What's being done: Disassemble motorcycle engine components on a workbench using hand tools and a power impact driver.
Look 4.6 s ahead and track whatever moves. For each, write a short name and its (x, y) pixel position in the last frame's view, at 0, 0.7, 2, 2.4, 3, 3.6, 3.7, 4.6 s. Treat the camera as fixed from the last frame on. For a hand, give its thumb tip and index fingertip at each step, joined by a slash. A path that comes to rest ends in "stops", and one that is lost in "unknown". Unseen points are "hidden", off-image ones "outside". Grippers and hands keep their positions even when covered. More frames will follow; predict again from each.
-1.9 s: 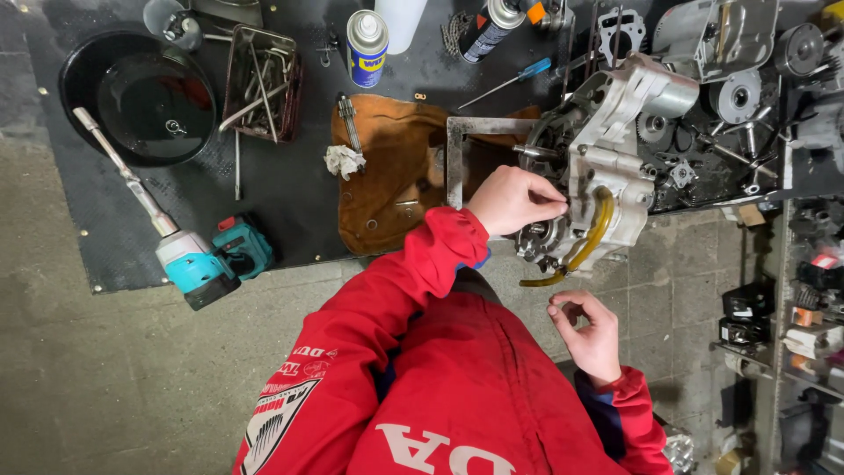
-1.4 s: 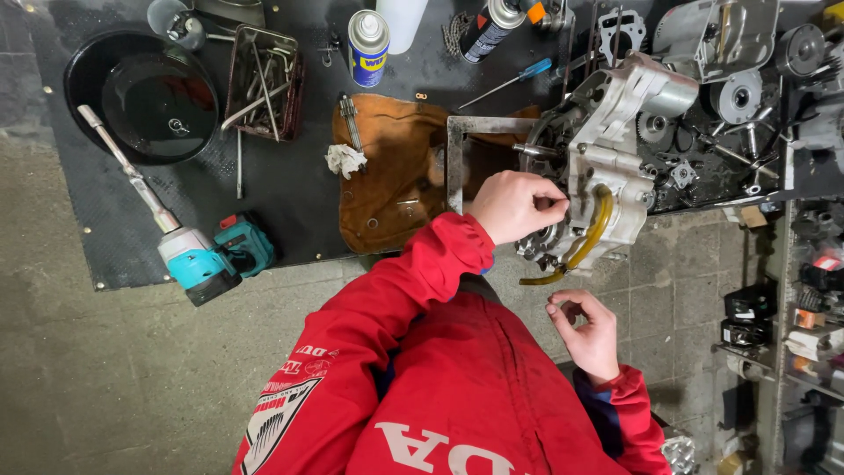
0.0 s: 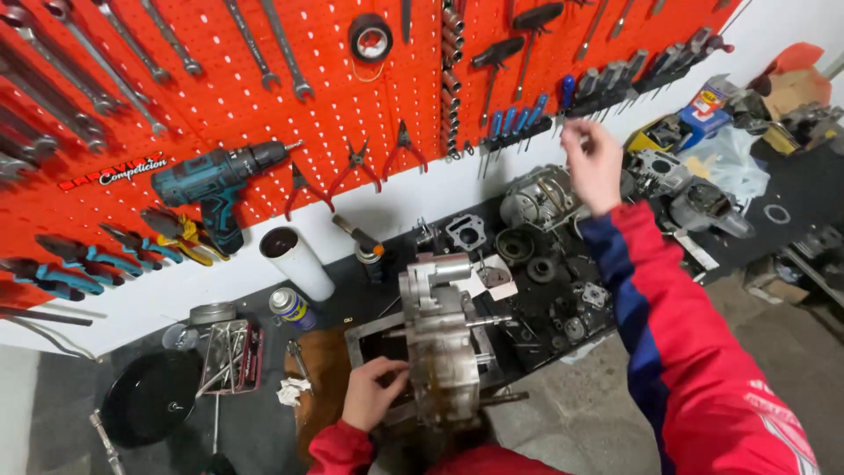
red T-handle hex key: hidden outside hidden hidden (320, 469) stops
tongue-and-groove pliers: hidden outside outside outside (301, 7) outside outside outside
left hand: (405, 376)/(405, 368) (367, 405)/(354, 390) unknown
right hand: (565, 133)/(565, 130) outside/(537, 5) outside outside (328, 26)/(327, 22) outside outside outside

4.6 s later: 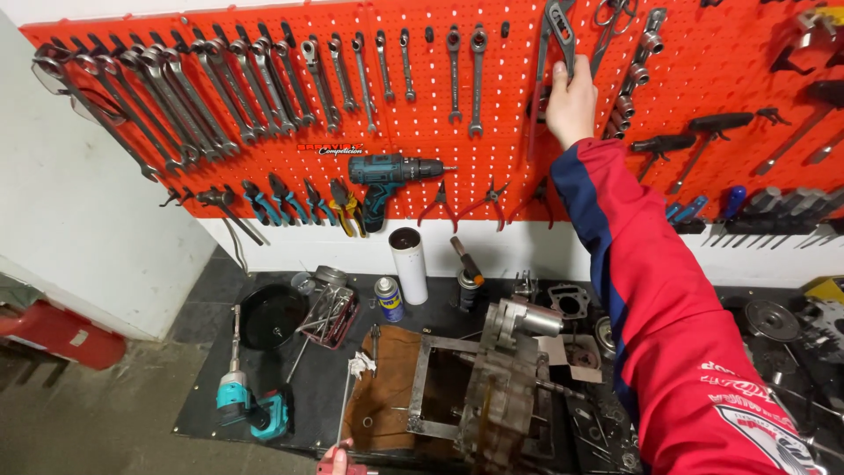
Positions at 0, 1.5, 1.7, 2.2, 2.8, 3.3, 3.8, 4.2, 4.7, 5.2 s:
red T-handle hex key: (340, 435) (392, 364) (403, 353) (416, 362) (417, 351) (417, 351) (414, 347) (417, 352) (410, 339) (414, 344)
left hand: (341, 436)/(354, 433) (380, 388)/(380, 370) (381, 364)/(388, 351) (400, 352)/(409, 351) (402, 342)/(416, 340) (388, 337)/(396, 320) (385, 339)/(392, 324) (389, 338)/(396, 311) (380, 318)/(388, 308) (381, 320)/(392, 310)
right hand: (561, 63)/(564, 64) (576, 376)/(584, 368) (523, 434)/(526, 427) (440, 373)/(434, 367) (444, 360)/(437, 357) (448, 366)/(446, 357) (449, 365)/(446, 353) (451, 363)/(442, 354) (450, 363)/(445, 350) (460, 367)/(454, 355)

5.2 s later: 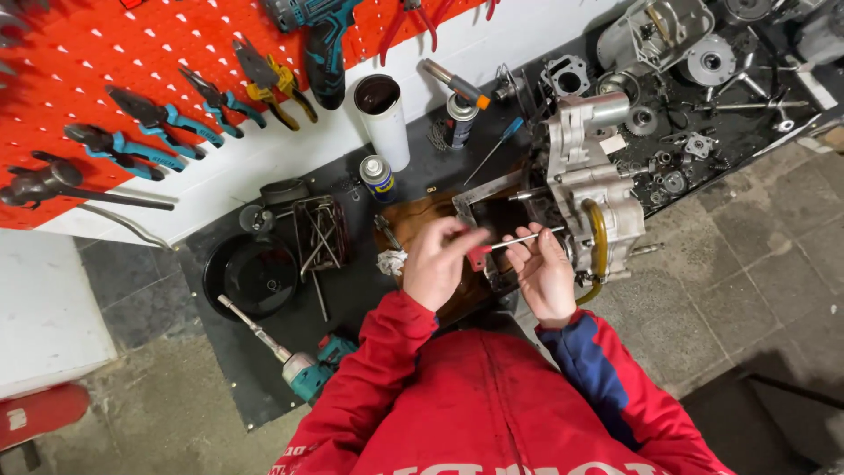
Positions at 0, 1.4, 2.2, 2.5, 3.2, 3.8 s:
left hand: (460, 247)/(475, 230) (469, 251)/(477, 235) (453, 247)/(456, 226) (459, 246)/(452, 218) (458, 246)/(461, 235) (467, 251)/(466, 241)

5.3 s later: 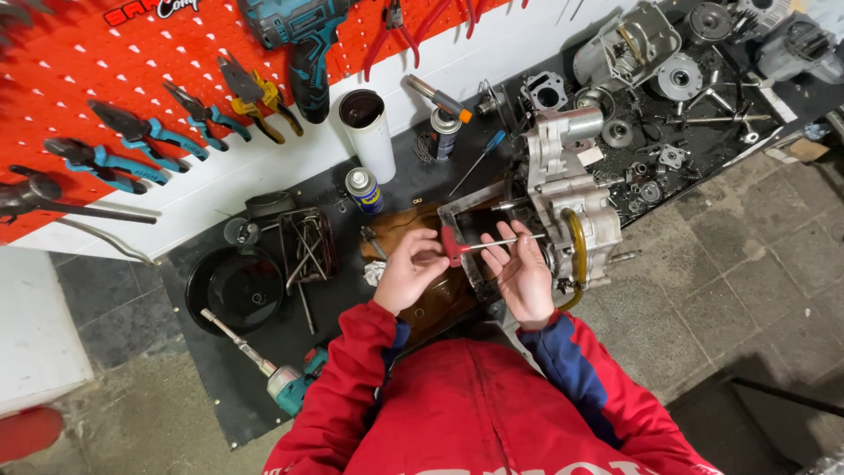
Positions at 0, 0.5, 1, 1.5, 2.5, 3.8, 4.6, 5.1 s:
left hand: (443, 259)/(436, 235) (443, 255)/(444, 246) (445, 265)/(447, 259) (443, 254)/(445, 243) (439, 251)/(437, 236) (437, 252)/(438, 241) (447, 257)/(453, 248) (436, 250)/(450, 256)
right hand: (527, 237)/(514, 223) (515, 242)/(498, 230) (517, 241)/(501, 227) (516, 241)/(501, 225) stops

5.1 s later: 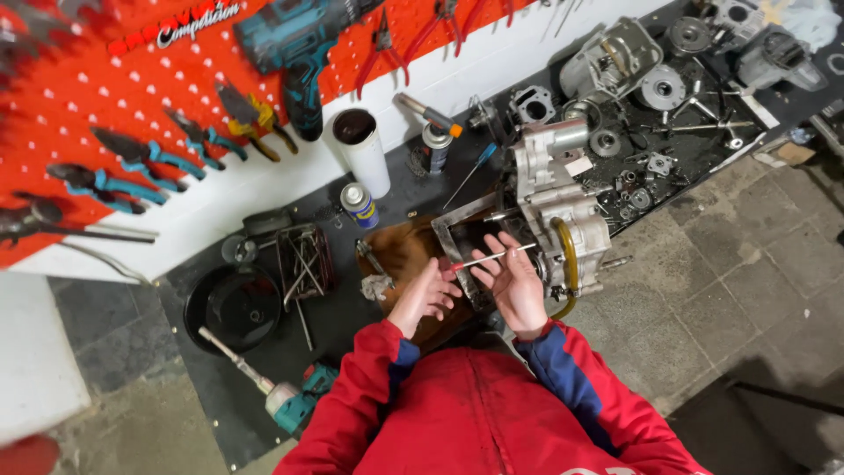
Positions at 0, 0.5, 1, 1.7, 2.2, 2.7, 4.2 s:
red T-handle hex key: (472, 263) (470, 255) (464, 258) (468, 264) (440, 268) (391, 302) (423, 265)
left hand: (433, 264)/(447, 270) (426, 259)/(432, 247) (417, 262)/(421, 251) (447, 278)/(451, 262) (415, 282)/(415, 270) (395, 318)/(393, 315) (485, 405)/(479, 420)
right hand: (516, 248)/(501, 233) (511, 251)/(494, 237) (508, 249)/(491, 240) (513, 252)/(497, 239) (483, 268)/(466, 252) (551, 356)/(540, 353) (688, 400)/(685, 407)

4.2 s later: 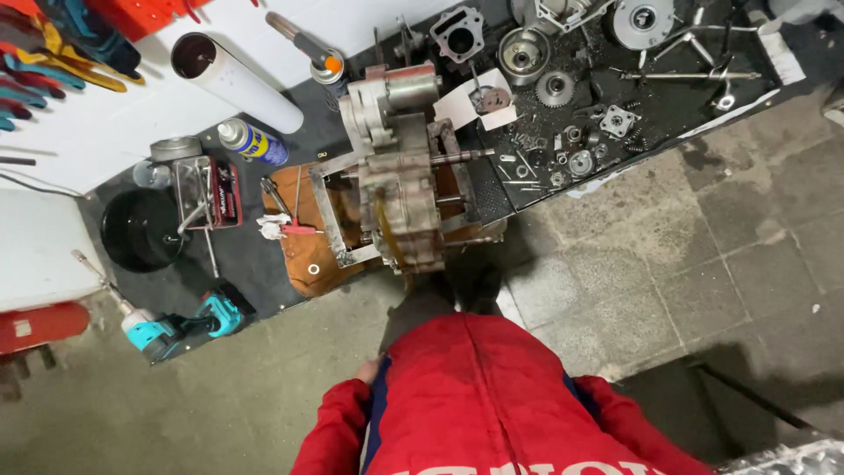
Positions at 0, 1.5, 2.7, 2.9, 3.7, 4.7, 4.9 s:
left hand: (387, 343)/(389, 355) (439, 344)/(440, 346) (441, 337)/(440, 340) (440, 334)/(438, 337) (358, 233)/(371, 237) (365, 217)/(374, 224) (365, 217)/(374, 225)
right hand: (580, 376)/(579, 382) (454, 172)/(457, 195) (455, 190)/(454, 180) (455, 164)/(477, 196) (458, 189)/(456, 179) (461, 177)/(469, 188) (458, 190)/(463, 181)

